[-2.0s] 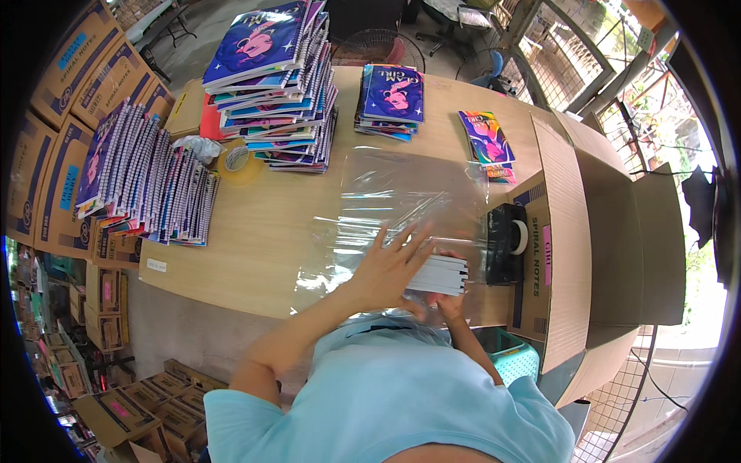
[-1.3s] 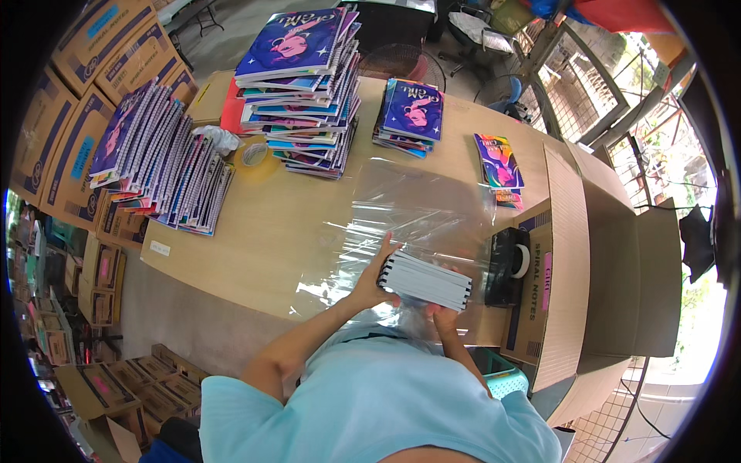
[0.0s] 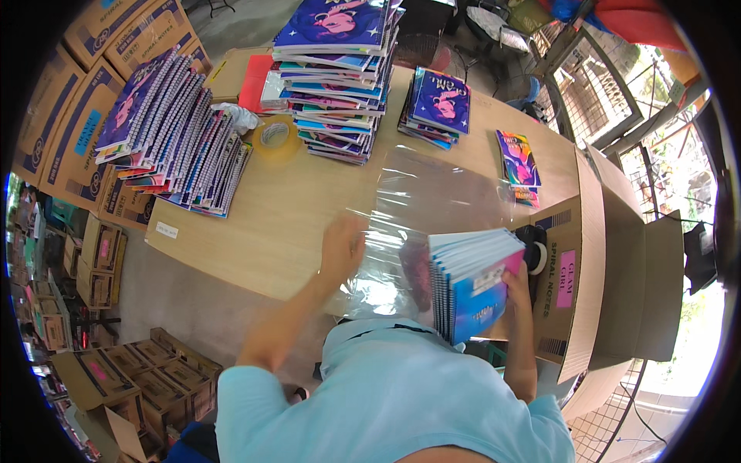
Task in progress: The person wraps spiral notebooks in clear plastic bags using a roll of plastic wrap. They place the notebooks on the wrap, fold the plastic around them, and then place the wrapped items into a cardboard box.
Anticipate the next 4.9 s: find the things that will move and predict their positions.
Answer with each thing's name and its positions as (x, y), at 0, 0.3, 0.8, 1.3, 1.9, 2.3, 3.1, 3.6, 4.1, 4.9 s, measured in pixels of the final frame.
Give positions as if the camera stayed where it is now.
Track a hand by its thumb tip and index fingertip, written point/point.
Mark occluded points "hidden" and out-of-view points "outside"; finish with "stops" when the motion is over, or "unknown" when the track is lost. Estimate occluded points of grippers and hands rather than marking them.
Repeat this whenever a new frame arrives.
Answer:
stack of blue and pink spiral notebooks: (472, 284) (428, 280) (432, 273) (429, 274) (429, 271) (426, 278) stops
clear plastic wrapping sheet: (415, 249) (411, 260) (412, 269) (412, 288) (408, 300) (403, 298) (411, 302) (426, 296) (440, 282) (444, 269)
left hand: (372, 243)/(367, 221) (366, 309)/(357, 275) (365, 308)/(357, 274) (368, 353)/(377, 334) (368, 335)/(377, 327) (364, 323)/(368, 313) (390, 303)/(395, 293) (345, 250)/(347, 247) (423, 334)/(439, 305) (427, 319)/(431, 289)
right hand: (501, 275)/(499, 253) (429, 265)/(428, 243) (418, 255)/(424, 242) (413, 259)/(425, 240) (429, 248)/(435, 222) (376, 361)/(376, 346) (459, 323)/(463, 313) (496, 298)/(498, 294) (489, 279)/(491, 277) (448, 221)/(446, 210)

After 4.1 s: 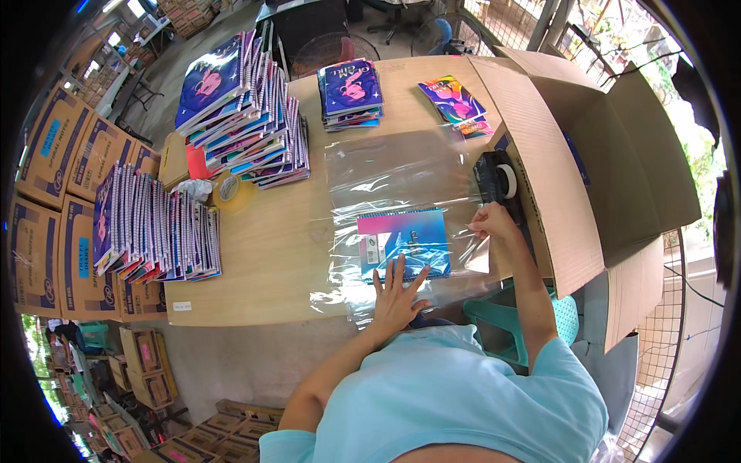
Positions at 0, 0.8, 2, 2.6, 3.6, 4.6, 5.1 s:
left hand: (428, 302)/(428, 268) (423, 287)/(412, 257) (423, 280)/(405, 242) (395, 297)/(393, 272) (420, 276)/(422, 252) (428, 283)/(426, 251) (343, 291)/(318, 277)
right hand: (472, 223)/(474, 221) (405, 188)/(401, 179) (404, 256)/(405, 252) (402, 283)/(403, 250) (516, 206)/(517, 207) (408, 250)/(393, 202) (480, 258)/(471, 216)

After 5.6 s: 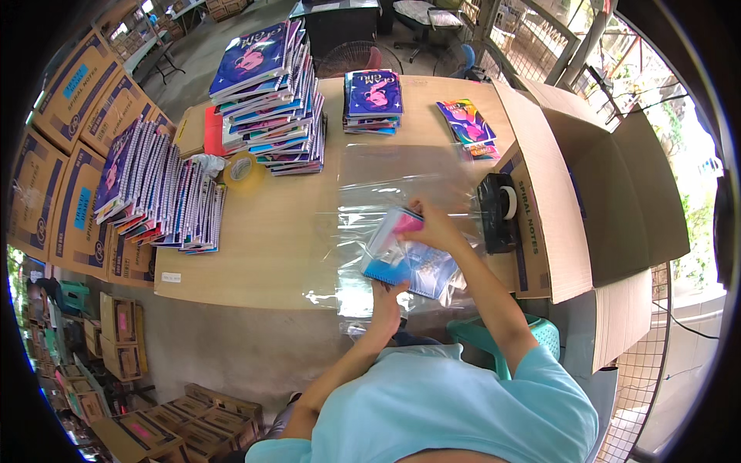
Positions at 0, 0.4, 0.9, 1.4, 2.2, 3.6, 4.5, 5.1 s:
left hand: (406, 282)/(392, 266) (401, 279)/(353, 241) (404, 283)/(360, 252) (391, 297)/(399, 272) (373, 304)/(412, 270) stops
right hand: (398, 242)/(411, 203) (429, 272)/(452, 228) (408, 292)/(416, 252) (466, 232)/(478, 207) (454, 268)/(438, 248) (409, 259)/(415, 190) (515, 225)/(516, 228) (507, 256)/(502, 255)

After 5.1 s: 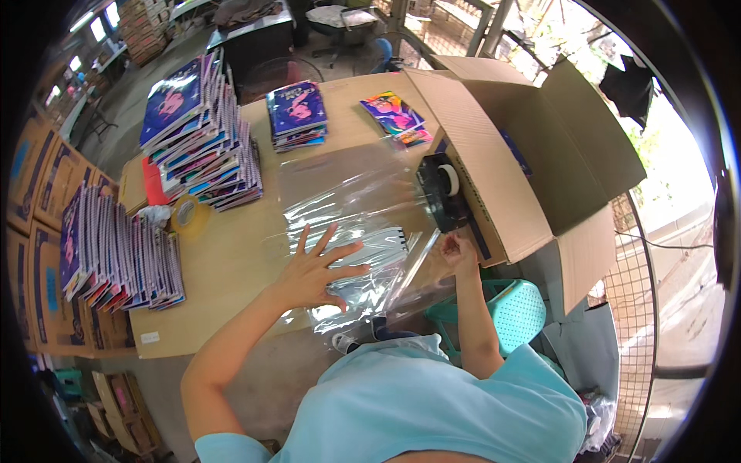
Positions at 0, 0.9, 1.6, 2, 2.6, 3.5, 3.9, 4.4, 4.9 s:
left hand: (343, 315)/(365, 273) (354, 226)/(348, 194) (351, 296)/(322, 258) (356, 263)/(343, 264) (356, 271)/(346, 233) (358, 265)/(359, 255) (357, 269)/(360, 261) (363, 278)/(360, 239) (363, 277)/(359, 240)
right hand: (459, 230)/(454, 230) (405, 277)/(400, 237) (385, 271)/(387, 258) (380, 255)/(384, 247) (380, 251)/(376, 237) (384, 249)/(379, 243) (380, 285)/(373, 281) (420, 255)/(419, 238) (466, 214)/(465, 216)

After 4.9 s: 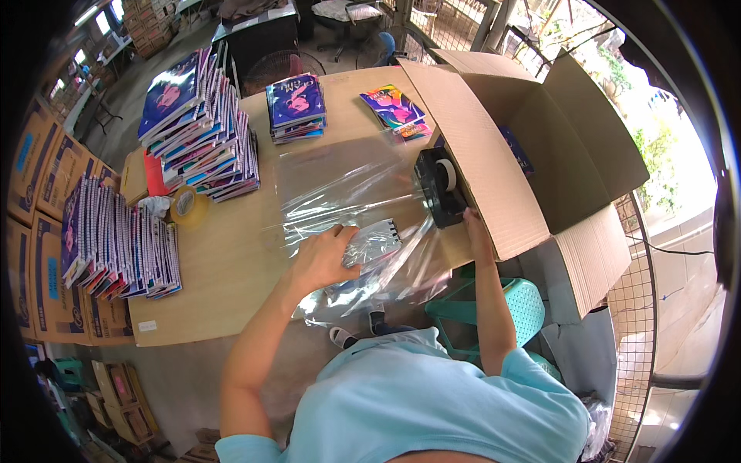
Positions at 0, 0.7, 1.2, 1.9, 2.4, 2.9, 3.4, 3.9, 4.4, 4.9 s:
stack of blue and pink spiral notebooks: (365, 245) (369, 243) (363, 244) (340, 257) (340, 257) (347, 241) (335, 248) (336, 249) (341, 248) (343, 246)
clear plastic wrapping sheet: (366, 252) (367, 253) (373, 241) (341, 256) (343, 253) (348, 247) (336, 246) (335, 249) (342, 256) (338, 254)
left hand: (357, 269)/(355, 231) (364, 266)/(361, 225) (330, 264)/(300, 229) (303, 231)/(304, 229) (255, 184)/(248, 146) (344, 272)/(309, 226) (359, 263)/(290, 253) (368, 281)/(325, 247) (339, 301)/(342, 255) (318, 299)/(348, 261)
right hand: (468, 210)/(468, 212) (373, 259)/(374, 267) (389, 272)/(368, 250) (395, 250)/(391, 241) (403, 277)/(410, 225) (381, 261)/(379, 212) (367, 248)/(361, 217) (398, 279)/(398, 269) (387, 240)/(374, 233) (370, 233)/(365, 229)

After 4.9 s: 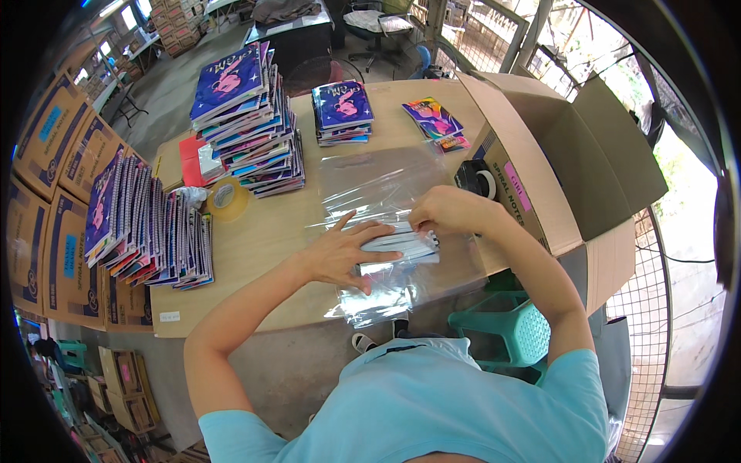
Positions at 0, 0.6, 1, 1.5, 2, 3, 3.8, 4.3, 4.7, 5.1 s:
clear plastic wrapping sheet: (394, 252) (383, 247) (385, 245) (391, 243) (399, 241) (385, 240) (390, 243) stops
left hand: (367, 297)/(401, 260) (363, 294)/(402, 255) (385, 332)/(387, 302) (370, 297)/(388, 260) (362, 300)/(387, 257) (365, 296)/(385, 254) (404, 207)/(394, 182) (383, 255)/(368, 245) (384, 243)/(367, 236) (380, 247)/(379, 241)
right hand: (424, 233)/(420, 230) (391, 244)/(377, 223) (388, 243)/(395, 165) (384, 201)/(406, 159) (503, 209)/(508, 214) (453, 208)/(454, 191) (395, 255)/(401, 230) (398, 249)/(407, 231) (402, 240)/(410, 226) (406, 236)/(396, 214)

